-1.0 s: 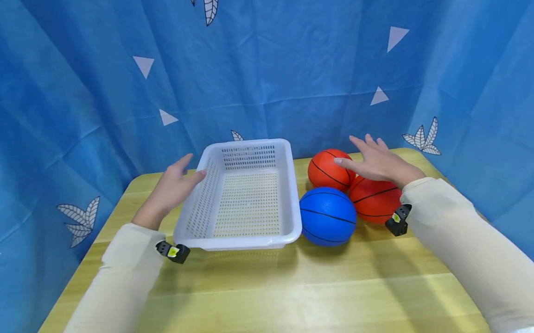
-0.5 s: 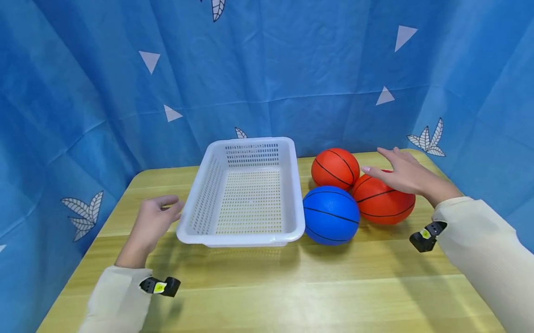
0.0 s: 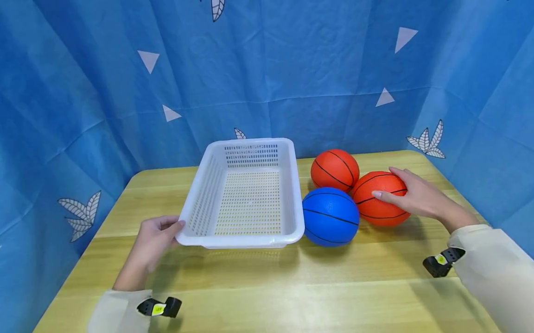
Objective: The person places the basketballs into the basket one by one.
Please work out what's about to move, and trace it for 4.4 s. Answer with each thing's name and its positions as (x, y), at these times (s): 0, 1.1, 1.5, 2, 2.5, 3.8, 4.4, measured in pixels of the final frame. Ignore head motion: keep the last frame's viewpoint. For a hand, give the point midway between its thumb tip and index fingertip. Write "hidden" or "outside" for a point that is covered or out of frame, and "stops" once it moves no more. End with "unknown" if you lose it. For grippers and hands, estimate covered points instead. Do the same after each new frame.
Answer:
orange basketball: (383, 199) (382, 201) (392, 185) (363, 157) (309, 162) (258, 215) (247, 204)
right hand: (382, 179) (382, 191) (396, 172) (371, 145) (316, 152) (254, 212) (253, 195)

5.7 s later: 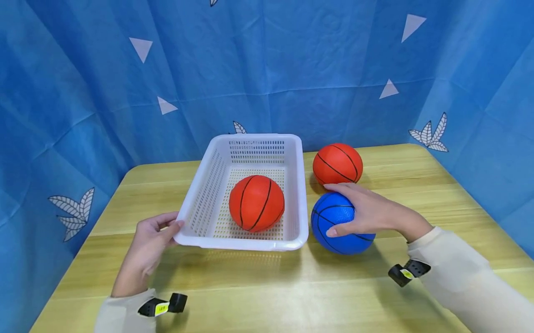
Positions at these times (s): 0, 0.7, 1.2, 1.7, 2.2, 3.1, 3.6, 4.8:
blue basketball: (343, 222) (349, 224) (355, 220) (347, 188) (318, 165) (266, 154) (265, 156) (253, 171)
right hand: (327, 208) (341, 213) (353, 203) (350, 173) (321, 150) (264, 140) (263, 141) (256, 150)

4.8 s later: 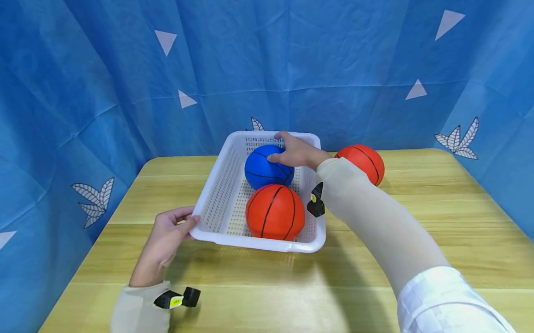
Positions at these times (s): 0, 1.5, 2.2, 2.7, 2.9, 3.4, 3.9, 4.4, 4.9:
orange basketball: (360, 167) (360, 167) (359, 170) (366, 171) (368, 165) (352, 139) (313, 132) (296, 136) (294, 139)
right hand: (274, 148) (341, 140) (348, 160) (359, 156) (366, 147) (352, 124) (309, 119) (293, 123) (290, 128)

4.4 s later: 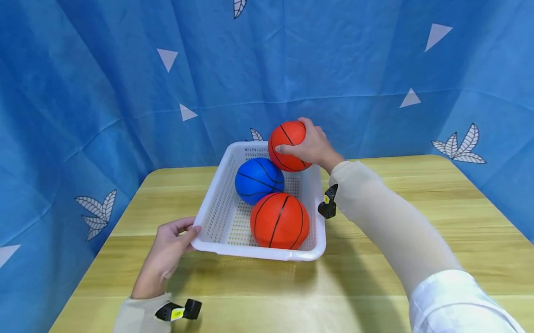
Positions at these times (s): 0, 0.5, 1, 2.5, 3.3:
orange basketball: (292, 146) (291, 151) (290, 152) (289, 159) (287, 162)
right hand: (291, 134) (288, 138) (287, 137) (283, 140) (281, 151)

